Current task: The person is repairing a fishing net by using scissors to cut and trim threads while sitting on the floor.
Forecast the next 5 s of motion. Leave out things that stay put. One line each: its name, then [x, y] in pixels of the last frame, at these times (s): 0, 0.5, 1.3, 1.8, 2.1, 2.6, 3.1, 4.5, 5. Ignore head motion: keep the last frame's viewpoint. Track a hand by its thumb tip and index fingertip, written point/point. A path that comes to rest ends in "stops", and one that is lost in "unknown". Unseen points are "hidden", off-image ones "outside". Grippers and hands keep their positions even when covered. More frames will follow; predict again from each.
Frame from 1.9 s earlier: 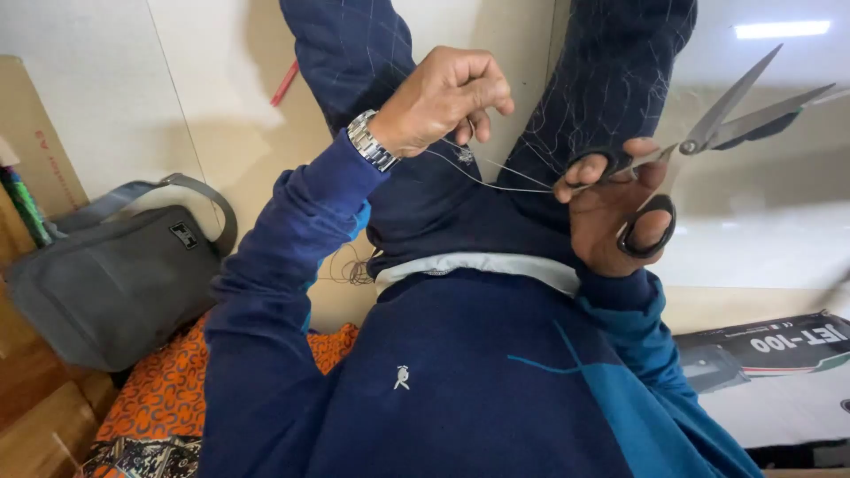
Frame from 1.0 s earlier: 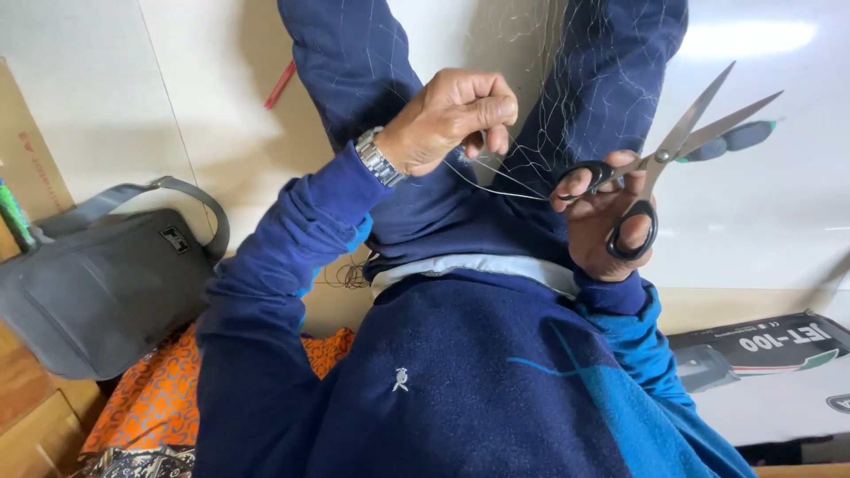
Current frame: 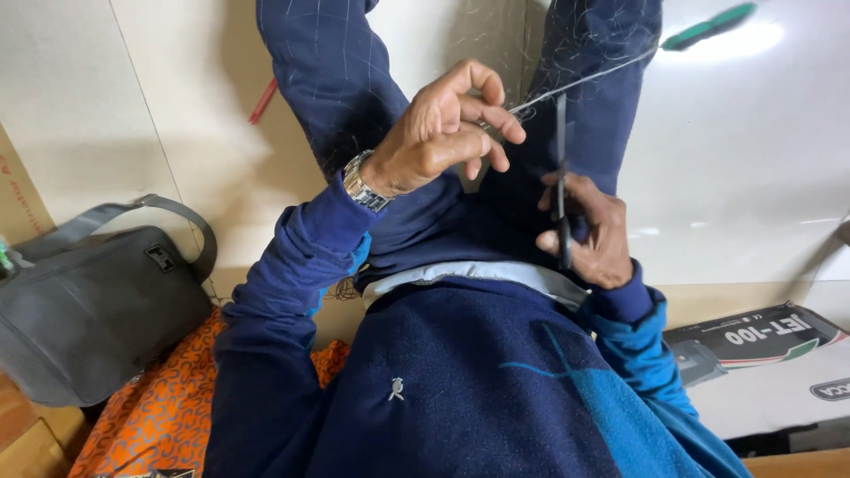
black-handled scissors: [562, 179] [588, 162] [558, 175] [555, 168] [551, 166] [552, 165] [547, 218] [637, 53] [744, 170]
fishing net with green floats: [529, 96] [521, 94] [523, 93] [523, 92] [524, 93] [527, 93] [523, 89] [484, 94] [559, 144]
left hand: [478, 145]/[494, 105] [496, 127]/[500, 122] [501, 120]/[504, 120] [508, 121]/[513, 123] [509, 126]/[516, 124] [511, 128]/[519, 126] [461, 122]/[469, 127] [421, 71]/[427, 85] [553, 94]/[548, 102]
right hand: [534, 241]/[545, 180] [548, 224]/[566, 159] [539, 225]/[571, 172] [554, 215]/[568, 164] [545, 214]/[563, 163] [555, 204]/[567, 169] [581, 280]/[528, 239] [655, 100]/[606, 39] [749, 219]/[711, 164]

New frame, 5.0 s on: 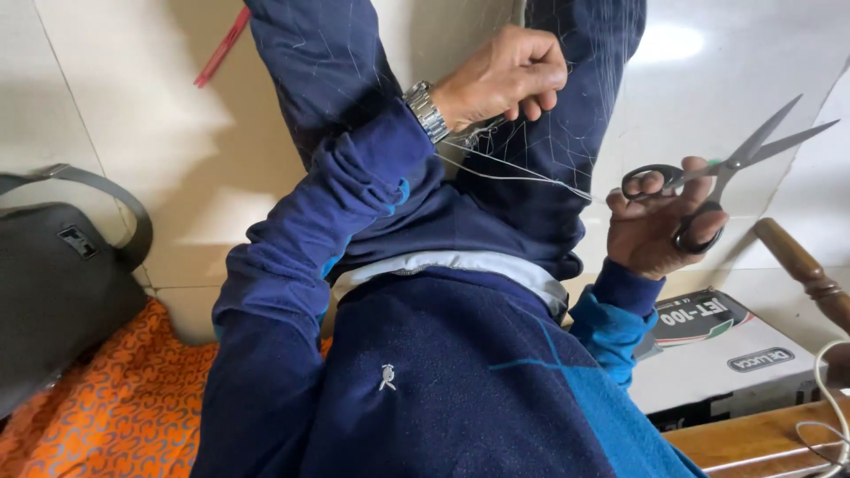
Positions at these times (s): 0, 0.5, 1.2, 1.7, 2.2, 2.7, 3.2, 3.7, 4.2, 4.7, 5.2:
black-handled scissors: [724, 170] [721, 168] [706, 146] [727, 125] [724, 150] [540, 76] [581, 58] [589, 41] [598, 33] [589, 28] [591, 19]
fishing net with green floats: [558, 133] [543, 137] [544, 129] [533, 133] [529, 126] [501, 121] [514, 117] [510, 113] [504, 107] stops
left hand: [562, 81]/[556, 89] [499, 71]/[511, 65] [496, 111]/[491, 112] [490, 122]/[484, 126] [486, 125]/[480, 130] [481, 119]/[477, 124] [481, 108]/[479, 109] [474, 100]/[469, 105] [470, 122]/[470, 96] [478, 91]/[472, 96] [484, 85]/[479, 87]
right hand: [724, 216]/[694, 163] [722, 215]/[693, 158] [698, 178]/[676, 136] [693, 149]/[703, 114] [679, 164]/[731, 120] [512, 132]/[519, 88] [536, 106]/[560, 58] [543, 110]/[565, 53] [545, 106]/[568, 53] [537, 105]/[560, 52] [536, 79]/outside

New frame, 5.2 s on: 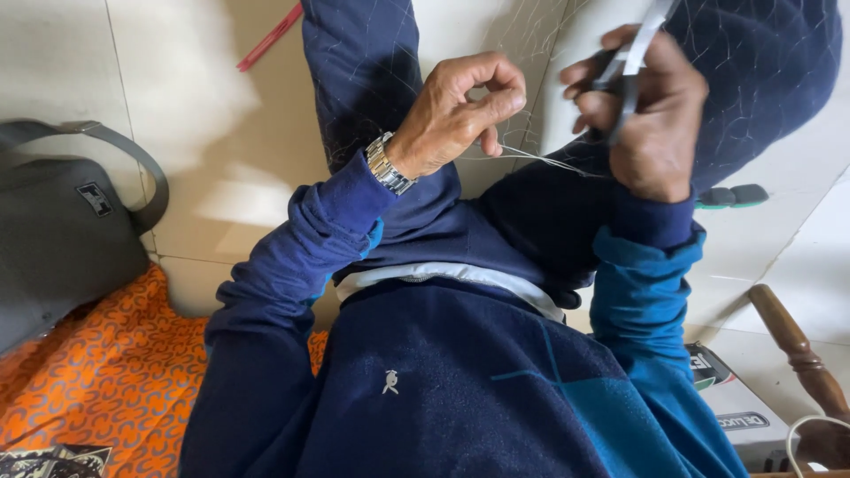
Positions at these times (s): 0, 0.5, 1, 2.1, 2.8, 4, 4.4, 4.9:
black-handled scissors: [634, 60] [626, 73] [566, 81] [627, 62] [613, 57] [644, 46] [643, 61] [636, 62]
left hand: [525, 105]/[519, 107] [518, 83]/[509, 88] [534, 73]/[525, 79] [522, 132]/[534, 123] [539, 104]/[525, 111] [523, 107]/[532, 90] [535, 112]/[541, 99] [516, 112]/[516, 98]
right hand: [574, 107]/[608, 38] [593, 137]/[600, 74] [530, 147]/[542, 97] [595, 121]/[601, 75] [579, 118]/[587, 68] [603, 105]/[615, 53] [609, 116]/[617, 72] [599, 123]/[606, 73]

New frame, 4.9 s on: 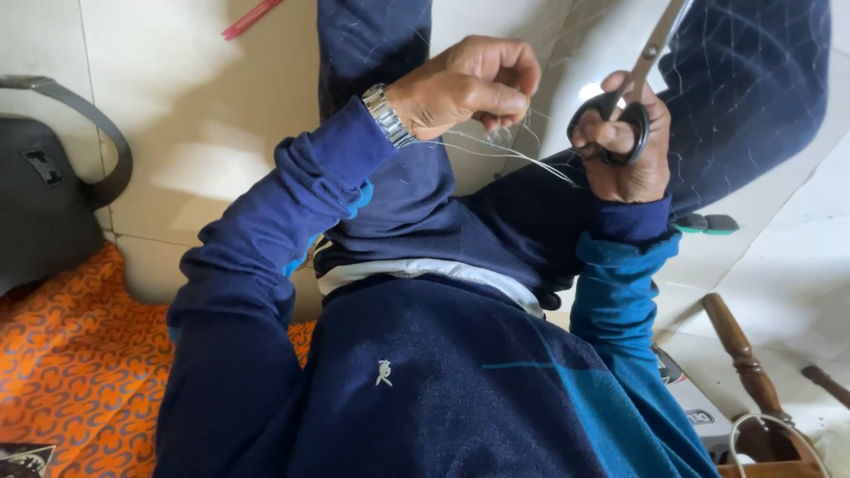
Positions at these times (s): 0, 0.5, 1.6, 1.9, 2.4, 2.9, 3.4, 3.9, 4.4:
black-handled scissors: [640, 73] [643, 60] [660, 198] [546, 224] [534, 207] [525, 184] stops
fishing net with green floats: [545, 130] [551, 132] [576, 137] [573, 136] [568, 134] [566, 136] [563, 136] [580, 138] [587, 137]
left hand: [523, 111]/[525, 97] [553, 123]/[544, 120] [555, 94]/[546, 96] [544, 97]/[537, 96] [534, 101]/[532, 101] [526, 114]/[526, 116] [534, 110]/[530, 109] [545, 120]/[542, 135] [537, 136]/[532, 141]
right hand: [600, 130]/[609, 82] [601, 116]/[615, 66] [642, 291]/[613, 209] [543, 283]/[529, 225] [533, 263]/[516, 209] [527, 249]/[514, 196] [523, 251]/[510, 192] [505, 250]/[509, 185] [499, 239]/[518, 178]

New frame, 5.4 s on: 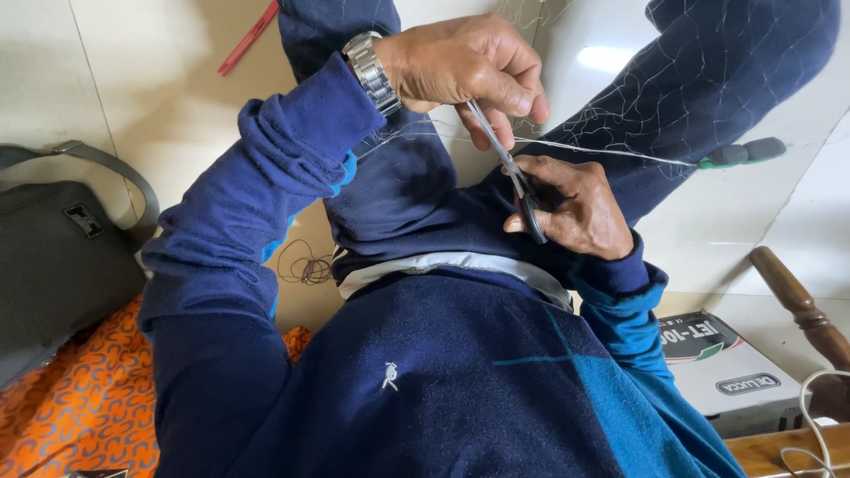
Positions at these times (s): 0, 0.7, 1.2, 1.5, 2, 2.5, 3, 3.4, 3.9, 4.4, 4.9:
black-handled scissors: [511, 169] [689, 93] [622, 42] [642, 33] [651, 37] [652, 41] [653, 43] [654, 37] [647, 39] [632, 42] [485, 210]
fishing net with green floats: [563, 117] [547, 101] [537, 108] [535, 110] [523, 113] [524, 116] [525, 110] [527, 116] [516, 123] [499, 128] [507, 118]
left hand: [529, 113]/[533, 119] [555, 46]/[546, 59] [557, 58]/[541, 58] [477, 153]/[463, 138] [474, 111]/[468, 115] [486, 129]/[482, 125] [489, 102]/[476, 109] [497, 99]/[482, 105] [478, 118]/[470, 128] [436, 135]/[434, 114] [445, 132]/[438, 116]
right hand: [504, 227]/[506, 173] [611, 126]/[659, 66] [568, 108]/[591, 45] [596, 68]/[626, 16] [614, 70]/[642, 22] [614, 71]/[642, 24] [613, 74]/[644, 27] [601, 89]/[625, 41] [595, 93]/[621, 45] [588, 75]/[618, 22] [493, 269]/[469, 223]

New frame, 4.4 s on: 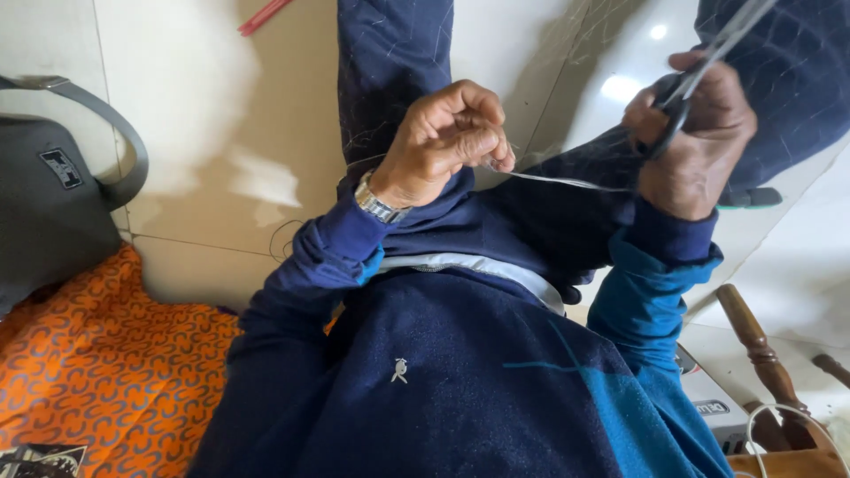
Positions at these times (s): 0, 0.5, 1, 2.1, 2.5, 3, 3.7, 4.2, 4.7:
black-handled scissors: [691, 82] [522, 223] [516, 217] [607, 171] [599, 179] [619, 173] [627, 97] [581, 237] [582, 246]
fishing net with green floats: [551, 146] [562, 137] [563, 140] [550, 160] [528, 167] [545, 176] [499, 179] [571, 173] [586, 173]
left hand: [495, 145]/[496, 123] [496, 142]/[492, 125] [492, 147]/[489, 143] [578, 120]/[581, 129] [465, 174]/[460, 164] [464, 125]/[470, 124] [426, 157]/[435, 156] [431, 126]/[443, 134] [476, 166]/[476, 124]
right hand: [641, 107]/[681, 60] [527, 284]/[500, 233] [515, 265]/[498, 222] [576, 219]/[580, 173] [564, 223]/[572, 177] [581, 216]/[591, 159] [668, 86]/[615, 67] [560, 291]/[569, 218] [568, 292]/[582, 231]

